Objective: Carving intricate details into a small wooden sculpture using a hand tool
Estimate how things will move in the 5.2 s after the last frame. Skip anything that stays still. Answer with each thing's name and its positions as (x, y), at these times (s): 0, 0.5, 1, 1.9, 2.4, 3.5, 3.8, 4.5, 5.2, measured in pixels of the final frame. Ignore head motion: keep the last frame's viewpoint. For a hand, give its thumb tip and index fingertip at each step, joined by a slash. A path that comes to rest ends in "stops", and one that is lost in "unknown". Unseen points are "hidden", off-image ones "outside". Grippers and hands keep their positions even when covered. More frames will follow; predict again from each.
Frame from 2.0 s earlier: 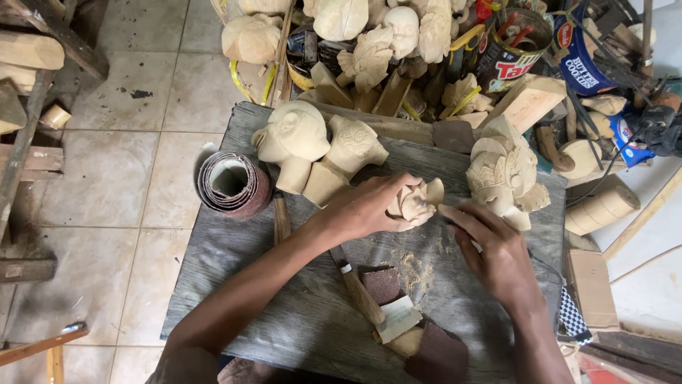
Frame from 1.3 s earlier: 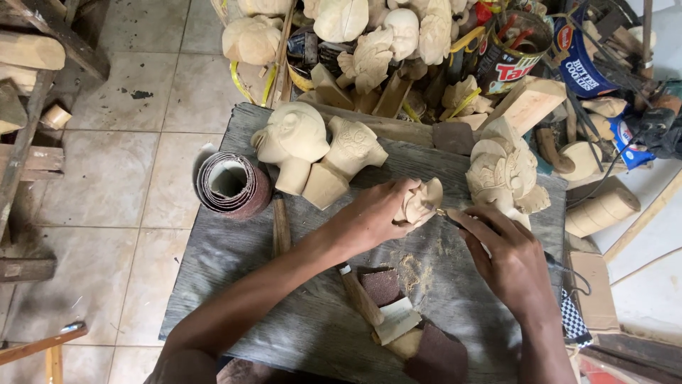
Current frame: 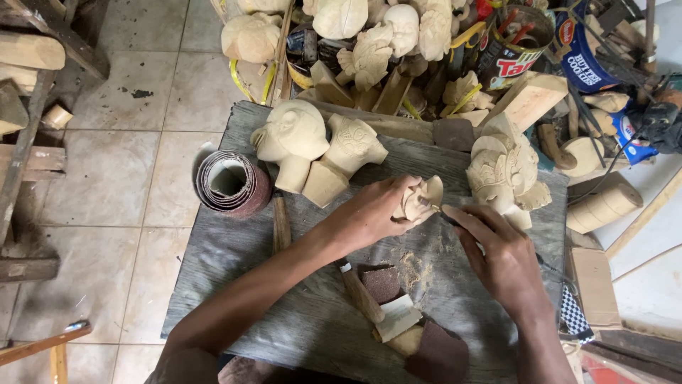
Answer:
black corded rotary carving tool: (470, 228) (465, 231) (469, 230) (459, 228) (454, 229) (444, 231) (441, 227) stops
right hand: (458, 231)/(449, 207) (458, 237)/(445, 214) (459, 232)/(450, 209) (444, 227)/(437, 211) (443, 230)/(435, 210) (434, 234)/(430, 208) stops

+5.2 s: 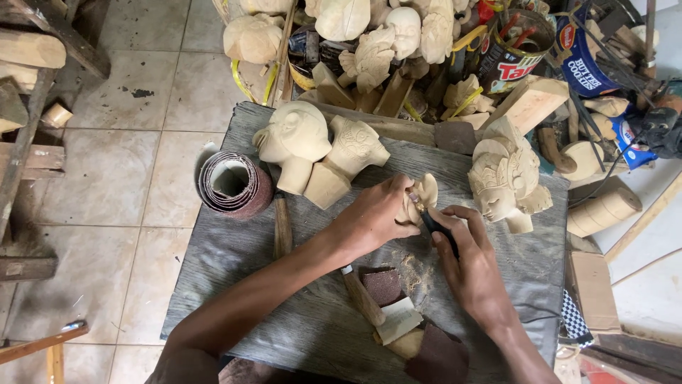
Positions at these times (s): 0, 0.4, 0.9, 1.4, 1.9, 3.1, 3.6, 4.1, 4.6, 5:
black corded rotary carving tool: (439, 231) (437, 231) (438, 235) (449, 236) (453, 234) (450, 235) (456, 236) (460, 237) (464, 235) (454, 237)
left hand: (417, 235)/(409, 192) (418, 235)/(408, 193) (417, 235)/(410, 190) (416, 235)/(410, 190) (413, 235)/(410, 192) (414, 234)/(411, 195) (411, 234)/(411, 193) (404, 234)/(401, 179) (407, 228)/(395, 190) (406, 219)/(399, 181)
right hand: (438, 235)/(433, 208) (435, 238)/(430, 212) (437, 243)/(432, 216) (437, 240)/(431, 215) (441, 236)/(437, 213) (438, 235)/(432, 212) (437, 229)/(428, 212) (443, 234)/(440, 216) (448, 228)/(451, 217) (443, 230)/(435, 215)

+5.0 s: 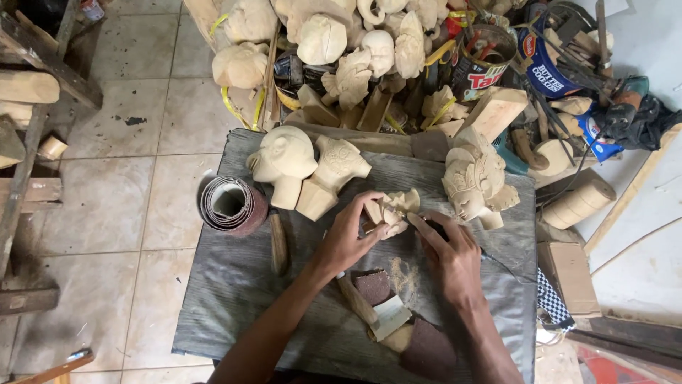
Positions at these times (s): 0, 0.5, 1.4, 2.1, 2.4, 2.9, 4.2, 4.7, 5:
black corded rotary carving tool: (430, 237) (433, 235) (440, 237) (448, 235) (448, 234) (444, 240) (444, 245) stops
right hand: (421, 232)/(413, 219) (422, 233)/(414, 220) (427, 235)/(424, 223) (437, 231)/(435, 221) (437, 233)/(436, 213) (432, 239)/(431, 221) (435, 244)/(425, 224) stops

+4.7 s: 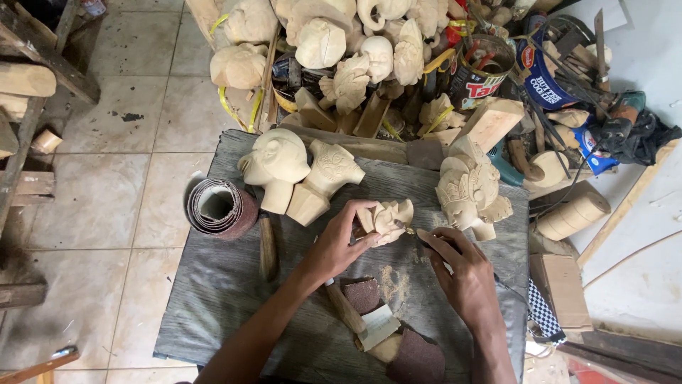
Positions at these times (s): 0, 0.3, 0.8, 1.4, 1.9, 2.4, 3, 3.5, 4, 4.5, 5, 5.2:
black corded rotary carving tool: (439, 254) (439, 255) (435, 252) (431, 250) (428, 250) (432, 253) (431, 257) (427, 254) (419, 255) stops
right hand: (430, 252)/(423, 231) (428, 252)/(421, 232) (423, 249)/(420, 229) (418, 250)/(415, 229) (421, 253)/(417, 229) (423, 256)/(418, 229) (422, 258)/(413, 234) (415, 254)/(409, 230) (408, 255)/(400, 235) (413, 254)/(405, 232) stops

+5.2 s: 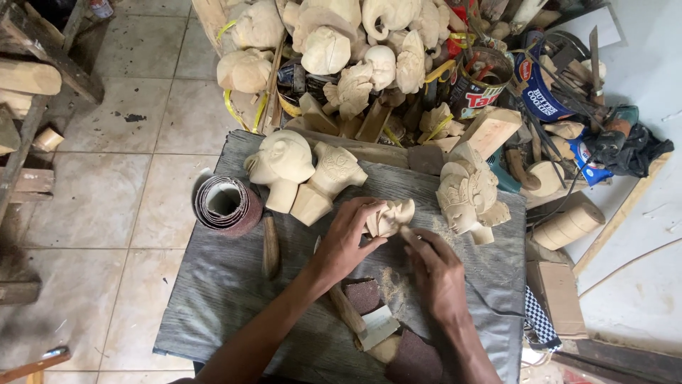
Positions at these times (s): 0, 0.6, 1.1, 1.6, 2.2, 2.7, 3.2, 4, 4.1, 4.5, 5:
black corded rotary carving tool: (421, 252) (423, 250) (423, 251) (427, 251) (423, 254) (423, 252) (425, 251) (430, 250) (432, 247) (432, 248) (437, 245)
right hand: (411, 250)/(405, 230) (412, 248)/(407, 228) (413, 252)/(408, 230) (417, 251)/(413, 227) (413, 256)/(403, 235) (420, 256)/(405, 233) (415, 252)/(409, 230) (416, 248)/(414, 225) (422, 246)/(420, 224) (421, 246)/(421, 225) (429, 246)/(432, 221)

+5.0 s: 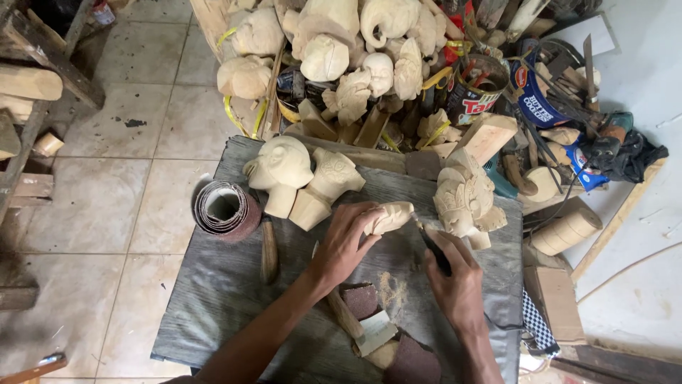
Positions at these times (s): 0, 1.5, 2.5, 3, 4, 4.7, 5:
black corded rotary carving tool: (436, 252) (418, 255) (430, 262) (426, 257) (423, 266) (425, 266) (417, 272)
left hand: (379, 234)/(380, 211) (383, 232)/(376, 219) (380, 234)/(376, 212) (379, 236)/(374, 216) (393, 243)/(381, 215) (388, 245)/(384, 212) (386, 244)/(383, 213)
right hand: (428, 253)/(430, 227) (415, 263)/(413, 236) (426, 263)/(425, 243) (420, 257)/(418, 235) (411, 269)/(408, 241) (416, 266)/(414, 240) (410, 273)/(406, 246)

